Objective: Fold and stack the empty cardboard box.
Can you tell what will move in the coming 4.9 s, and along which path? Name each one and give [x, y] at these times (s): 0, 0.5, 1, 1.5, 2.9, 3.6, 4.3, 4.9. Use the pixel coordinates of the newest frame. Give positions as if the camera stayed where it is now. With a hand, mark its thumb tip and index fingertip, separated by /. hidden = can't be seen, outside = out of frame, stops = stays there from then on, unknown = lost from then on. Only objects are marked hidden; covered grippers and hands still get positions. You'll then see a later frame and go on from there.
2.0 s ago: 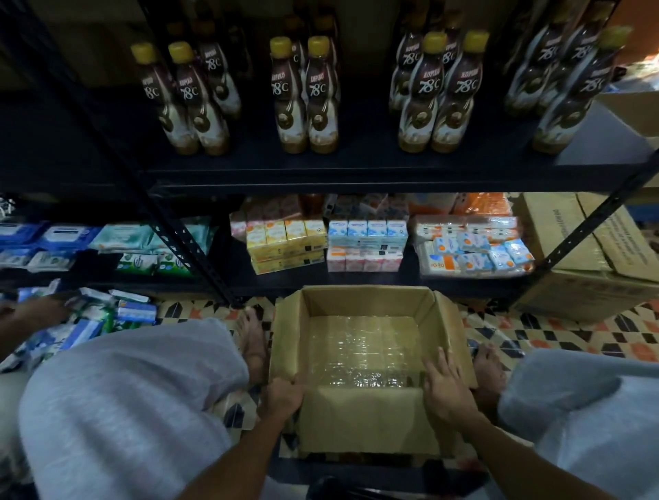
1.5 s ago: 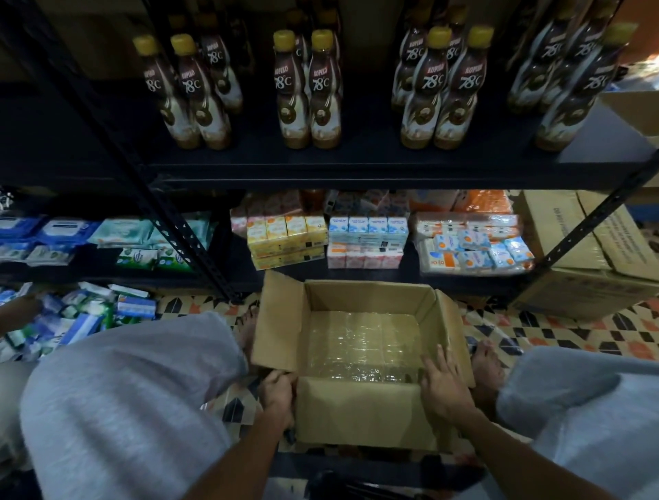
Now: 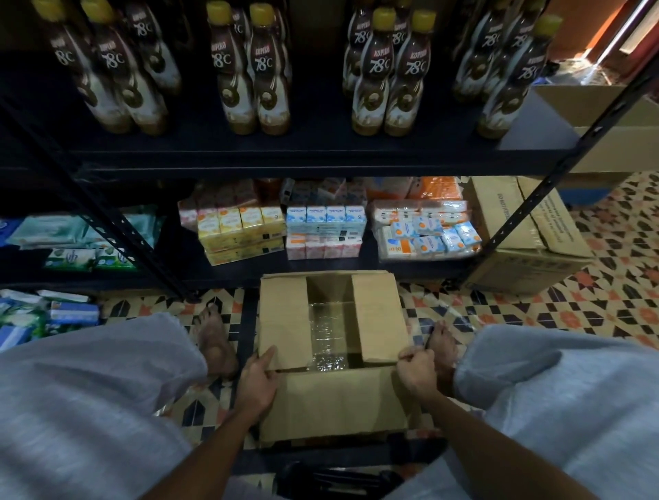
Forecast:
empty cardboard box with blue print: [332, 353] [335, 353] [329, 333] [329, 342] [329, 367] [330, 376] [333, 359] [343, 333]
left hand: [271, 374]/[271, 348] [277, 375]/[276, 352] [276, 376]/[270, 369] [271, 364]/[254, 349] [263, 317]/[268, 322] [268, 343]/[253, 366] [259, 321]/[261, 352] [265, 293]/[253, 315]
right hand: [399, 364]/[399, 358] [391, 374]/[391, 361] [406, 371]/[397, 371] [390, 357]/[403, 354] [381, 378]/[404, 329] [381, 380]/[398, 336] [395, 323]/[412, 331] [415, 302]/[428, 314]

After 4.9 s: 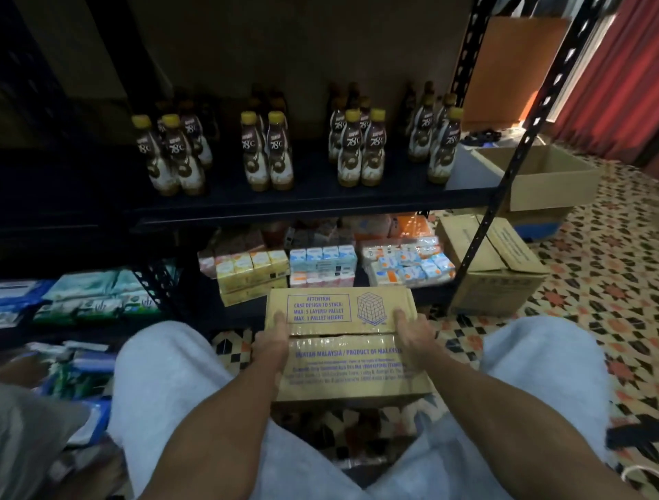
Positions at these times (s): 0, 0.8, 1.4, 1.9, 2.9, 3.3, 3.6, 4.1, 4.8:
empty cardboard box with blue print: [345, 341] [371, 258] [565, 130] outside outside outside outside outside outside
left hand: [279, 311]/[267, 335] [288, 211]/[271, 261] [452, 39]/[401, 108] outside outside outside outside outside outside
right hand: [400, 308]/[413, 321] [444, 222]/[455, 250] outside outside outside outside outside outside [653, 28]/[638, 44]

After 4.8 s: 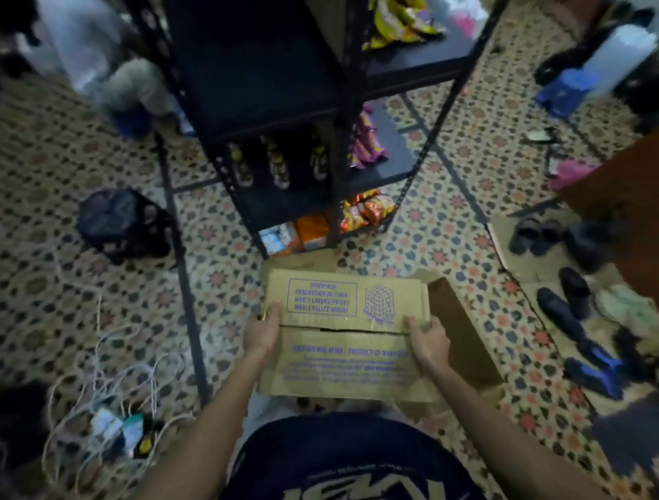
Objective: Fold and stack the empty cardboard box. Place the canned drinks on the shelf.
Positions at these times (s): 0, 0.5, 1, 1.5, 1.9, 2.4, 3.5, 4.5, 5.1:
empty cardboard box with blue print: [347, 333] [312, 350] [311, 354] [313, 350] [314, 347] [311, 344] [304, 324] stops
cardboard box of orange drinks: [301, 263] [301, 263] [301, 263] [301, 263] [301, 263] [301, 263] [300, 282] [302, 285] [305, 298]
left hand: [277, 301]/[275, 315] [240, 336]/[233, 355] [259, 347]/[252, 359] [274, 344]/[271, 353] [277, 342]/[274, 348] [275, 336]/[264, 339] [282, 294]/[279, 296] [274, 283]/[272, 289] [279, 302]/[277, 286]
right hand: [410, 316]/[418, 320] [358, 319]/[371, 325] [343, 323]/[354, 328] [341, 327]/[348, 327] [340, 326]/[348, 326] [341, 324]/[347, 322] [322, 286]/[324, 285] [305, 278]/[308, 282] [306, 303]/[323, 286]

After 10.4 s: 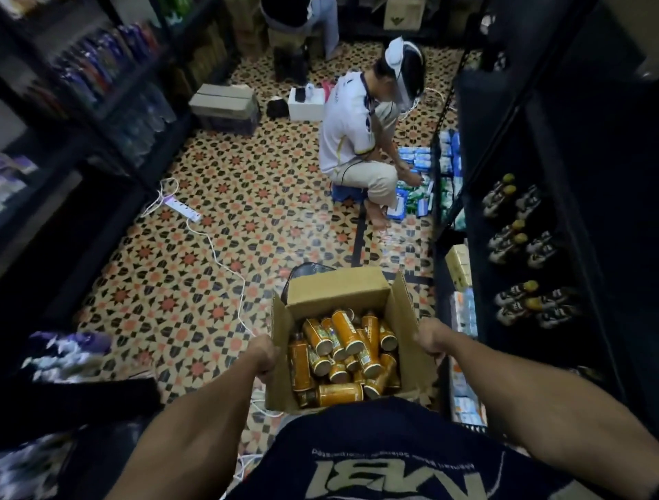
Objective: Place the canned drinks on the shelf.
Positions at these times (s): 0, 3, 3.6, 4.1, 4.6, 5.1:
cardboard box of orange drinks: [345, 345] hidden [395, 305] [395, 302] [389, 308] [381, 308]

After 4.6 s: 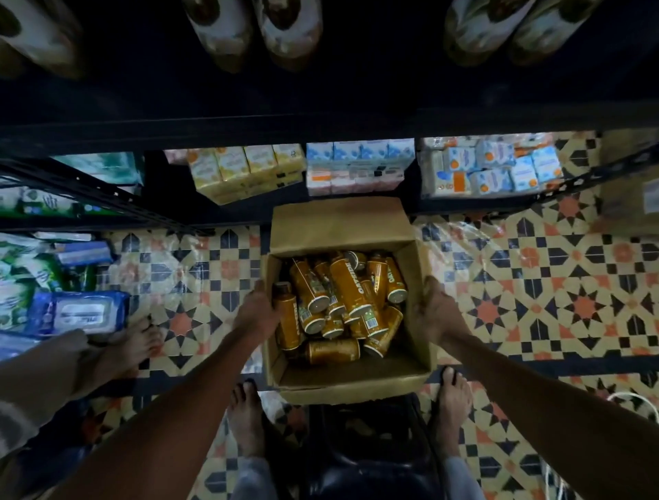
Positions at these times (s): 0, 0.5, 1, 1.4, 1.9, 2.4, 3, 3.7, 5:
cardboard box of orange drinks: [345, 307] [349, 324] [350, 312] [354, 289] [350, 289] [350, 289] [350, 289] [350, 289] hidden
orange drink bottle with dark cap: [308, 285] [308, 285] [308, 285] [308, 285] [309, 247] [322, 286] [316, 324] hidden hidden
orange drink bottle with dark cap: [349, 286] [349, 286] [349, 286] [349, 286] [348, 245] [349, 291] [367, 341] hidden hidden
left hand: [281, 303]/[266, 287] [268, 285]/[276, 254] [274, 258]/[283, 235] [275, 237]/[280, 212] [326, 248]/[303, 256] [339, 304]/[321, 280] [342, 339]/[317, 305] unknown
right hand: [414, 304]/[424, 280] [412, 281]/[403, 250] [410, 243]/[402, 238] [415, 227]/[410, 210] [334, 262]/[360, 242] [334, 313]/[353, 284] [335, 377]/[366, 314] unknown

